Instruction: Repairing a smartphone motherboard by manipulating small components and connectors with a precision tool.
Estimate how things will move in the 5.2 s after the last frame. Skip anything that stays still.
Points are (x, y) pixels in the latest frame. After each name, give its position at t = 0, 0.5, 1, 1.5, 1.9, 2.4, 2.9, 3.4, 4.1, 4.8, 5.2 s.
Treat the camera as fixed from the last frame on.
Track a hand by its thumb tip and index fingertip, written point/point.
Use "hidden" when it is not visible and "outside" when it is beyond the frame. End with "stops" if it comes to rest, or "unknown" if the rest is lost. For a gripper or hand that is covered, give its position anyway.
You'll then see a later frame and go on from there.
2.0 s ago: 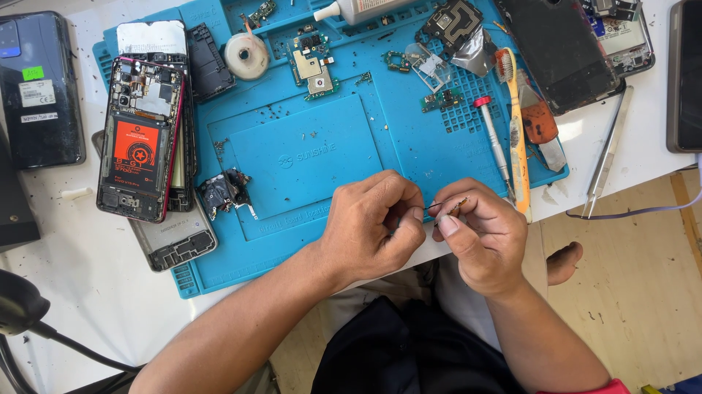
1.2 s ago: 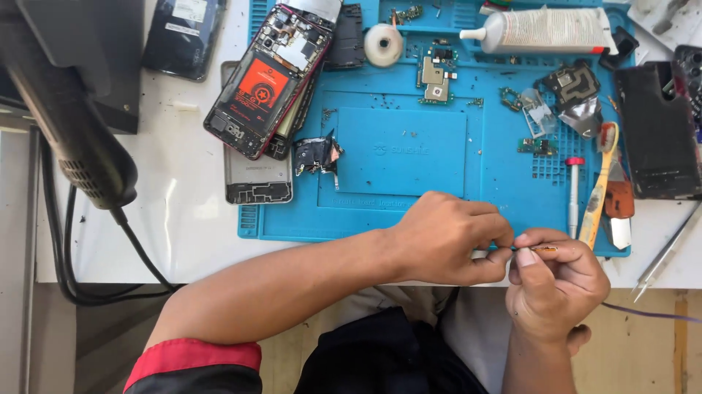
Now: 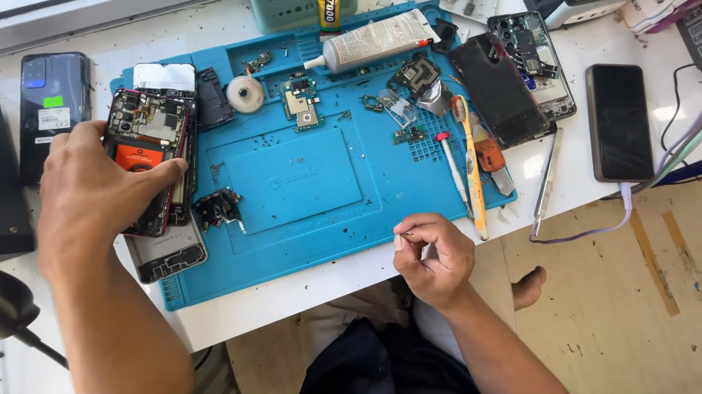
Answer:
opened red smartphone with orange battery: (146, 161) (125, 155) (333, 210) (325, 202) (325, 201) (327, 198) (335, 180) (367, 238) (355, 230) (337, 210) (335, 210)
small black and gold flex cable: (409, 233) (409, 237) (517, 200) (455, 176) (432, 151) (430, 159) stops
left hand: (182, 164)/(99, 126) (179, 161)/(102, 111) (355, 239)/(330, 151) (346, 228)/(312, 143) (345, 227)/(311, 144) (350, 224)/(310, 142) (339, 205)/(281, 134) (348, 256)/(387, 199) (359, 262)/(367, 190) (364, 249)/(336, 180) (365, 246)/(333, 181)
right hand: (400, 237)/(408, 242) (401, 239)/(411, 245) (519, 205)/(533, 202) (459, 182)/(458, 176) (437, 157)/(436, 150) (425, 190)/(420, 186) (369, 239)/(358, 209) (403, 232)/(390, 237) (415, 236)/(402, 216) (533, 188)/(549, 179) (536, 199)/(553, 189)

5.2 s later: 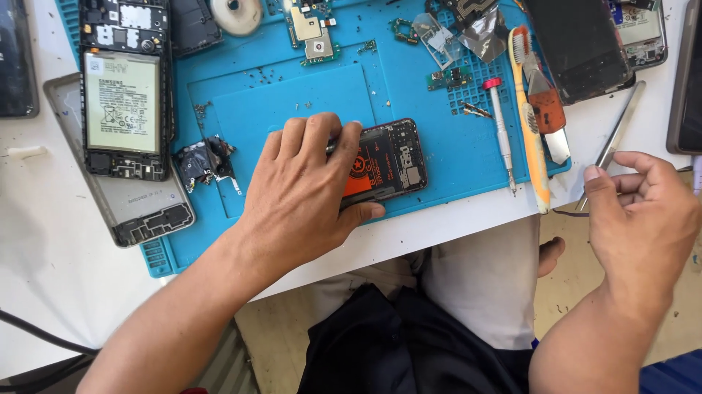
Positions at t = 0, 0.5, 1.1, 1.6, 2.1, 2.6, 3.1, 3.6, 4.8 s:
metal tweezers: (611, 146) (614, 169) outside (616, 279) (512, 268) (476, 252) (458, 230) (469, 253) (468, 260)
left hand: (385, 215)/(352, 133) (383, 212)/(353, 127) (381, 214)/(355, 124) (385, 216)/(356, 132) (395, 215)/(408, 150) (394, 188)/(422, 159) (391, 185)/(416, 158) stops
right hand: (593, 168)/(617, 157) (613, 196)/(614, 182) (662, 256)/(633, 182) (502, 251)/(526, 238) (460, 219)/(469, 228) (449, 214)/(461, 228) (443, 203)/(454, 220) (453, 221)/(462, 230) (449, 216)/(463, 220)

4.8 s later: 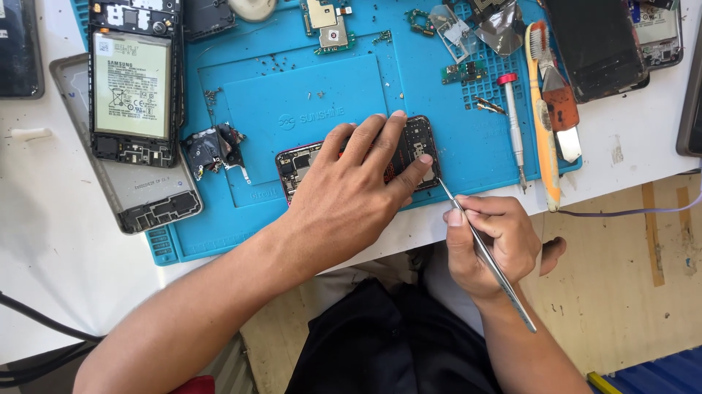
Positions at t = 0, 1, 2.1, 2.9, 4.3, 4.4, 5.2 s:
metal tweezers: (486, 253) (476, 232) (494, 251) (477, 248) (482, 237) (482, 239) (482, 243)
left hand: (402, 179)/(424, 157) (402, 181)/(419, 155) (405, 198)/(418, 156) (397, 181)/(417, 159) (387, 181)/(415, 158) (395, 182)/(415, 160) (401, 191)/(416, 159)
right hand: (457, 212)/(469, 216) (444, 188)/(459, 197) (461, 210)/(471, 215) (448, 204)/(461, 217) (450, 191)/(464, 200) (454, 195)/(466, 205) (452, 198)/(466, 207)

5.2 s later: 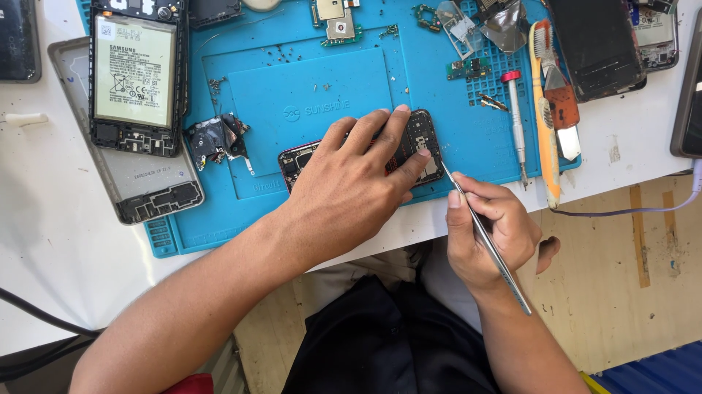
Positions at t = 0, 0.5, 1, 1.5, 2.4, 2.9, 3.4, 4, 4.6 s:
metal tweezers: (486, 238) (489, 223) (486, 204) (505, 214) (502, 214) (496, 214) (505, 223) (498, 221) (498, 226)
right hand: (457, 192)/(470, 202) (449, 175)/(461, 184) (449, 161)/(462, 171) (461, 170)/(478, 182) (459, 170)/(474, 182) (454, 170)/(468, 182) (466, 175)/(480, 187) (457, 175)/(472, 184) (456, 181)/(476, 189)

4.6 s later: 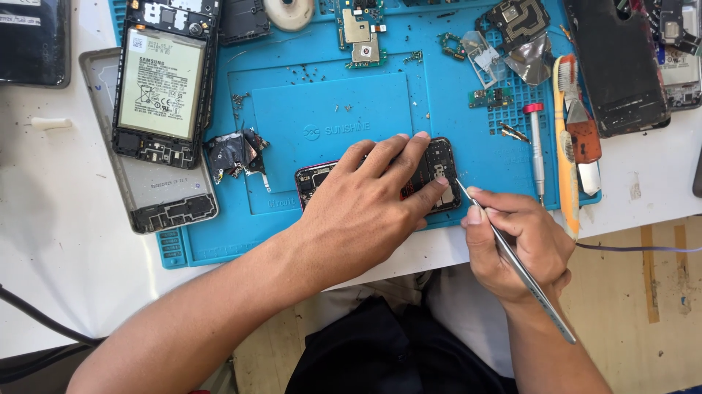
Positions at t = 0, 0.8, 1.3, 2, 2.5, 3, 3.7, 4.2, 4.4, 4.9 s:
metal tweezers: (516, 260) (521, 247) (517, 252) (519, 257) (501, 242) (524, 245) (506, 229) (506, 215) (506, 212) (547, 191)
right hand: (473, 211)/(494, 220) (485, 200)/(500, 213) (477, 203)/(490, 214) (482, 206)/(495, 216) (467, 192)/(480, 205) (482, 198)/(497, 209) (465, 178)/(477, 190) (463, 170)/(475, 174) (461, 167)/(474, 172) (487, 157)/(498, 165)

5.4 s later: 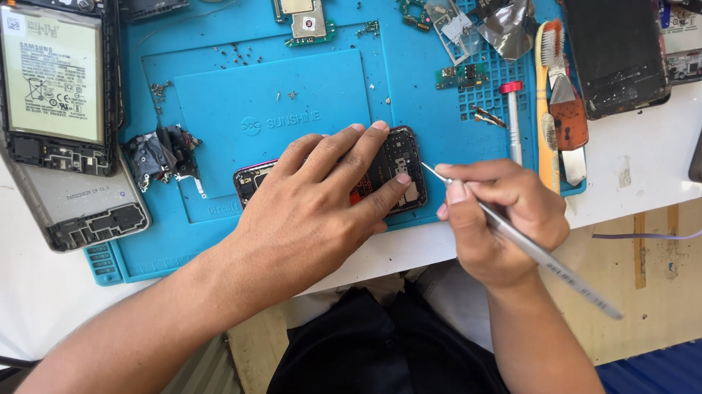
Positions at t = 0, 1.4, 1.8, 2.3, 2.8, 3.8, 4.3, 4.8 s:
opened red smartphone with orange battery: (330, 181) (328, 181) (326, 181) (329, 182) (327, 182) (327, 182) (329, 183) (346, 197)
metal tweezers: (521, 240) (479, 249) (449, 236) (481, 228) (480, 218) (479, 223) (477, 213) (521, 219)
left hand: (382, 209)/(400, 178) (381, 205)/(402, 179) (376, 195)/(397, 176) (381, 207)/(401, 176) (383, 207)/(401, 177) (381, 222)/(404, 179) (377, 226)/(404, 182) (395, 182)/(405, 127)
right hand: (458, 182)/(477, 197) (433, 187)/(451, 202) (421, 169)/(436, 194) (437, 172)/(453, 187) (428, 165)/(441, 178) (426, 170)/(442, 176) (423, 167)/(439, 164) (474, 172)/(482, 177)

